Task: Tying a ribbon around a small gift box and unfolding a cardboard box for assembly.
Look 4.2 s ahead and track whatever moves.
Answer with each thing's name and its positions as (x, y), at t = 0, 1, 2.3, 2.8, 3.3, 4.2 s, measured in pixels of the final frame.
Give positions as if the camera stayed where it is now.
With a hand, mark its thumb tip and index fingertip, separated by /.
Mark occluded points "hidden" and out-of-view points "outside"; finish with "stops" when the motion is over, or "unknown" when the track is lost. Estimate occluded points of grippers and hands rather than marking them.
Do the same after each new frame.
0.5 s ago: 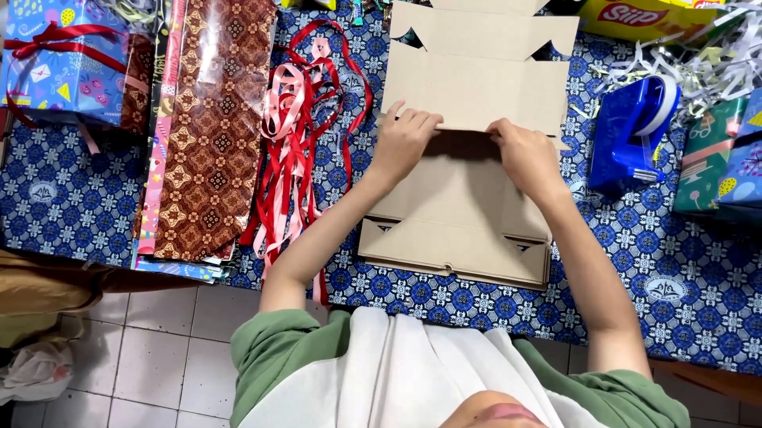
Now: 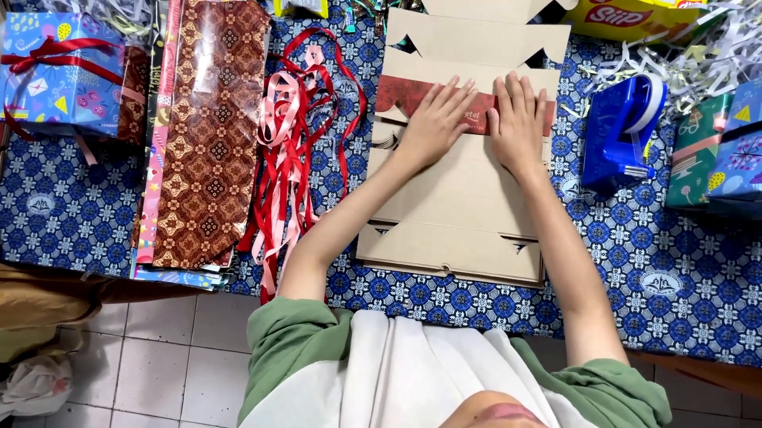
left hand: (470, 125)/(477, 89) (449, 112)/(430, 71) (429, 113)/(433, 83) (425, 112)/(430, 84) (440, 118)/(441, 86) (431, 120)/(430, 88)
right hand: (491, 108)/(499, 79) (500, 101)/(528, 72) (507, 100)/(536, 74) (433, 121)/(434, 93) (501, 126)/(524, 95) (508, 124)/(523, 95)

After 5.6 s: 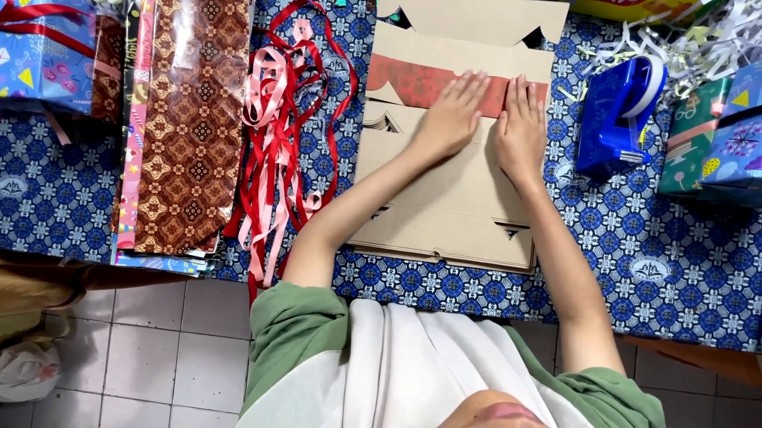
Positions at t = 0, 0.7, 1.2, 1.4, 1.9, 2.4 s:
left hand: (479, 112)/(489, 78) (420, 90)/(410, 55) (418, 87)/(411, 55) (414, 92)/(411, 56) (421, 95)/(424, 61) (480, 113)/(490, 83)
right hand: (504, 112)/(513, 80) (507, 113)/(518, 81) (418, 70)/(418, 62) (413, 94)/(410, 72) (499, 109)/(508, 76) (499, 111)/(508, 79)

